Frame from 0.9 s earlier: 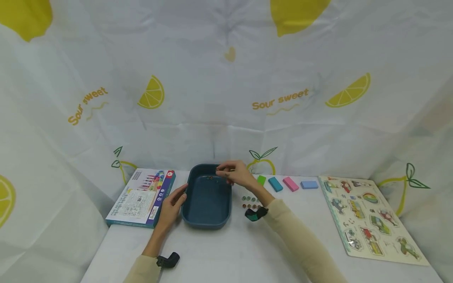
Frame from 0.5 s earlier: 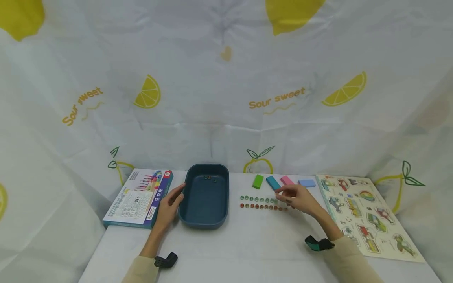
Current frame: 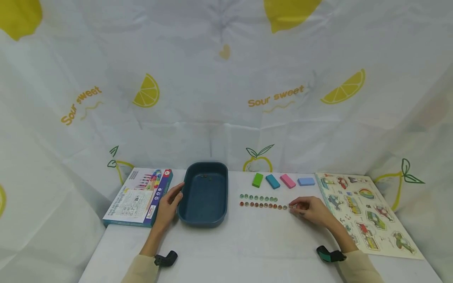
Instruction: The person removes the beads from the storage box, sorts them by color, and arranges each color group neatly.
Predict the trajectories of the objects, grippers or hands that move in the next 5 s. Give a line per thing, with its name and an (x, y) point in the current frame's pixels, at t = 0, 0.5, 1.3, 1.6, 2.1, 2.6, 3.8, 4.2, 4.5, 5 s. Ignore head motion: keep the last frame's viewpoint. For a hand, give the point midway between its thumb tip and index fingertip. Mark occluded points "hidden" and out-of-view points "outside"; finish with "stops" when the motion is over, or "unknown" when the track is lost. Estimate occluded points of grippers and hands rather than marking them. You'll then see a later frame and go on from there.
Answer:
red glass bead: (205, 177) (205, 177) (205, 177) (195, 194) (195, 190) (249, 185) (296, 208) stops
green glass bead: (202, 176) (202, 176) (202, 176) (202, 176) (202, 176) (202, 176) (202, 176) (202, 176) (202, 176) (190, 196)
right hand: (297, 209) (294, 205) (203, 188) (200, 193) (200, 189) (254, 188) (301, 209) (261, 185) (208, 183) (196, 199)

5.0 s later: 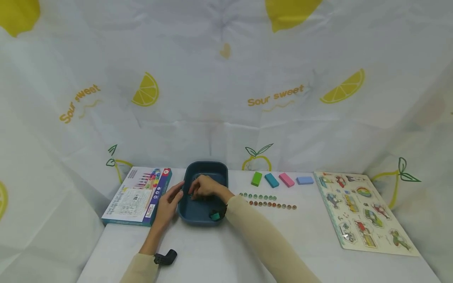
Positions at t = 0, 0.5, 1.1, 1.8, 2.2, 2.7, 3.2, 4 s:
green glass bead: (191, 195) (226, 179) (280, 196) stops
green glass bead: (195, 177) (195, 177) (195, 177) (195, 177) (195, 177) (195, 177) (196, 181) (275, 188)
right hand: (195, 198) (230, 183) (287, 199) (285, 197) (253, 173) (202, 176) (199, 181) (280, 189)

